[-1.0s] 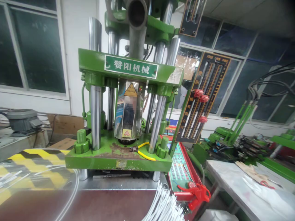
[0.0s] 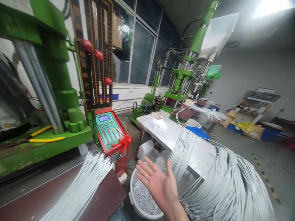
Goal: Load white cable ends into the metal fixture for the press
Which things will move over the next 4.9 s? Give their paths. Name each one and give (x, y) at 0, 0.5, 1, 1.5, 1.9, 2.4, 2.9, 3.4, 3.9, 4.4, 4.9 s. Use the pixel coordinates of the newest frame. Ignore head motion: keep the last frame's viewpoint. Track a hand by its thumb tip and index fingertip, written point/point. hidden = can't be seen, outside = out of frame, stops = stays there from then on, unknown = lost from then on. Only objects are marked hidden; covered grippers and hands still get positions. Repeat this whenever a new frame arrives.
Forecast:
left hand: (161, 163)/(150, 155) (169, 212)/(169, 193) (153, 195)/(154, 179) outside unknown
right hand: (167, 158)/(143, 158) (145, 133)/(126, 126) (128, 139)/(109, 136) (34, 211)/(39, 211) outside outside outside outside outside outside outside

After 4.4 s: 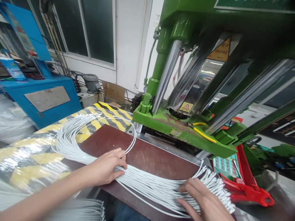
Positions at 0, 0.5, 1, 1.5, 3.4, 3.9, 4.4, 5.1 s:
bunch of four white cables: hidden hidden hidden hidden hidden hidden (159, 182) (173, 182)
left hand: (125, 172)/(124, 173) (125, 168)/(128, 165) (123, 171)/(125, 168) (129, 164)/(127, 168) unknown
right hand: (179, 196)/(178, 194) (155, 177)/(155, 179) (178, 203)/(180, 193) (181, 191)/(180, 191) (210, 156)/(185, 170) (194, 155)/(178, 162) (159, 140)/(160, 140) (186, 156)/(175, 149)

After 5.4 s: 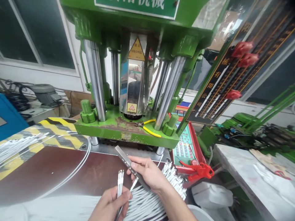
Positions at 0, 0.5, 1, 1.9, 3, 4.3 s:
metal fixture bar: (132, 168) (128, 167) (132, 167) (130, 166) (129, 168) (126, 177)
left hand: (132, 188)/(129, 201) (131, 189)/(129, 201) (126, 181)/(126, 191) (130, 185)/(124, 200) (125, 182)/(122, 193) (127, 180)/(126, 187)
right hand: (131, 163)/(126, 158) (128, 166)/(124, 158) (131, 164)/(127, 158) (131, 166)/(126, 159) (132, 168)/(126, 163) (129, 179)/(127, 172)

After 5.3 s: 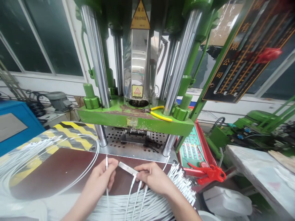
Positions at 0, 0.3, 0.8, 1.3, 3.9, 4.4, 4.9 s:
metal fixture bar: (133, 173) (139, 167) (139, 167) (138, 167) (131, 167) stops
metal fixture bar: (134, 140) (134, 140) (134, 140) (134, 140) (132, 150) stops
bunch of four white cables: (132, 199) (134, 197) (134, 196) (134, 196) (129, 194) stops
left hand: (119, 159)/(117, 166) (128, 175)/(128, 183) (131, 177)/(129, 189) (131, 175)/(128, 186) (122, 138)/(117, 156) (126, 138)/(119, 149) (126, 148)/(124, 147)
right hand: (136, 177)/(132, 172) (135, 177)/(136, 169) (137, 177)/(133, 163) (136, 178)/(129, 161) (136, 152)/(138, 163) unknown

